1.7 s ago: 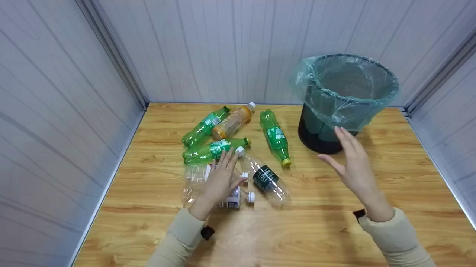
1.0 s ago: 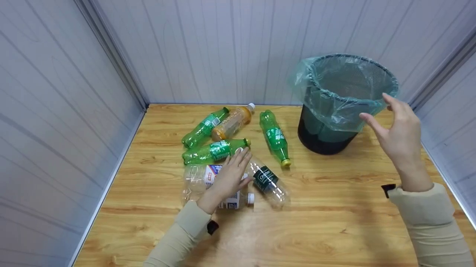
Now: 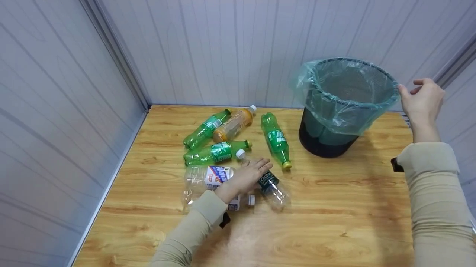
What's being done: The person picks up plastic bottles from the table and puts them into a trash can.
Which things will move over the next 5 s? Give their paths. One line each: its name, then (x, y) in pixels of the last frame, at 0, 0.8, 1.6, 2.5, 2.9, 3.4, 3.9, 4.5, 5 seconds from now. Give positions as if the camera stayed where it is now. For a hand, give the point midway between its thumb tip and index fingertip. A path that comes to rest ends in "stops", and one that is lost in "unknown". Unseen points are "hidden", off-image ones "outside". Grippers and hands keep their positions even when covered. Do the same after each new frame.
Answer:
black trash can with green liner: (344, 107) (343, 107) (341, 106) (342, 105) (344, 106) (346, 107) (346, 105) (340, 101) (340, 97)
clear bottle with dark green label: (266, 181) (267, 183) (267, 183) (273, 174) (274, 163) (265, 148) (259, 133) (260, 106) (270, 86)
left hand: (264, 174) (266, 181) (271, 177) (274, 173) (270, 161) (261, 148) (253, 135) (257, 110) (268, 92)
right hand: (406, 81) (395, 88) (388, 95) (393, 94) (392, 95) (395, 95) (394, 95) (393, 90) (393, 90)

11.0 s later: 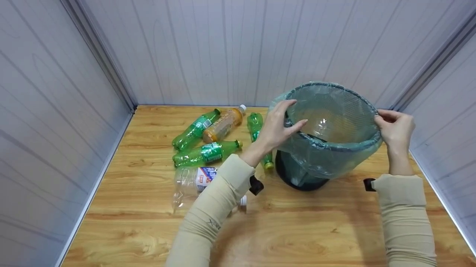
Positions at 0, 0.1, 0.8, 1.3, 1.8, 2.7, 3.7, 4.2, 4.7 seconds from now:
clear bottle with white and purple label: (237, 204) (237, 204) (237, 204) (237, 204) (237, 204) (237, 204) (211, 197) stops
left hand: (299, 109) (298, 109) (286, 110) (274, 114) (261, 129) (246, 178) (230, 199) stops

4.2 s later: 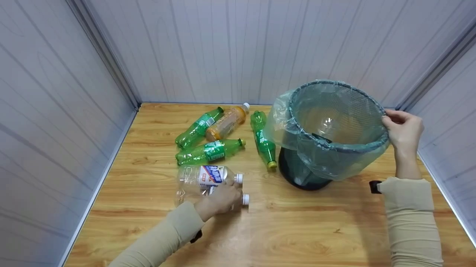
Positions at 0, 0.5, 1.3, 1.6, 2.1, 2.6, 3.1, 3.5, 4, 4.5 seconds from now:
clear bottle with white and purple label: (213, 199) (214, 197) (225, 192) (228, 190) (235, 184) (247, 171) (259, 157) hidden (279, 130) (288, 115)
left hand: (232, 197) (232, 196) (241, 189) (243, 184) (247, 172) (253, 159) (257, 147) (257, 138) (257, 124) (265, 106)

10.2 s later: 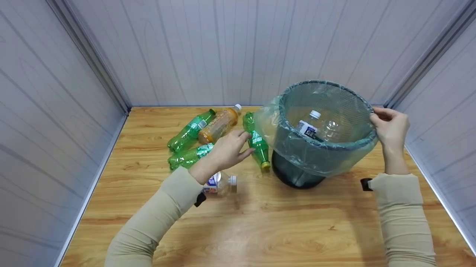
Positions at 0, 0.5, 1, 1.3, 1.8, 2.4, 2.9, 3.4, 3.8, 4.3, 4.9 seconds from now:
clear bottle with white, blue and red label: (210, 182) (210, 182) (210, 182) (204, 181) (204, 181) (205, 181) (207, 181) (212, 179) (219, 171) (223, 161) (224, 147)
left hand: (251, 143) (235, 166) (223, 178) (220, 181) (223, 179) (220, 180) (221, 178) (224, 172) (227, 164) (226, 153) (225, 137)

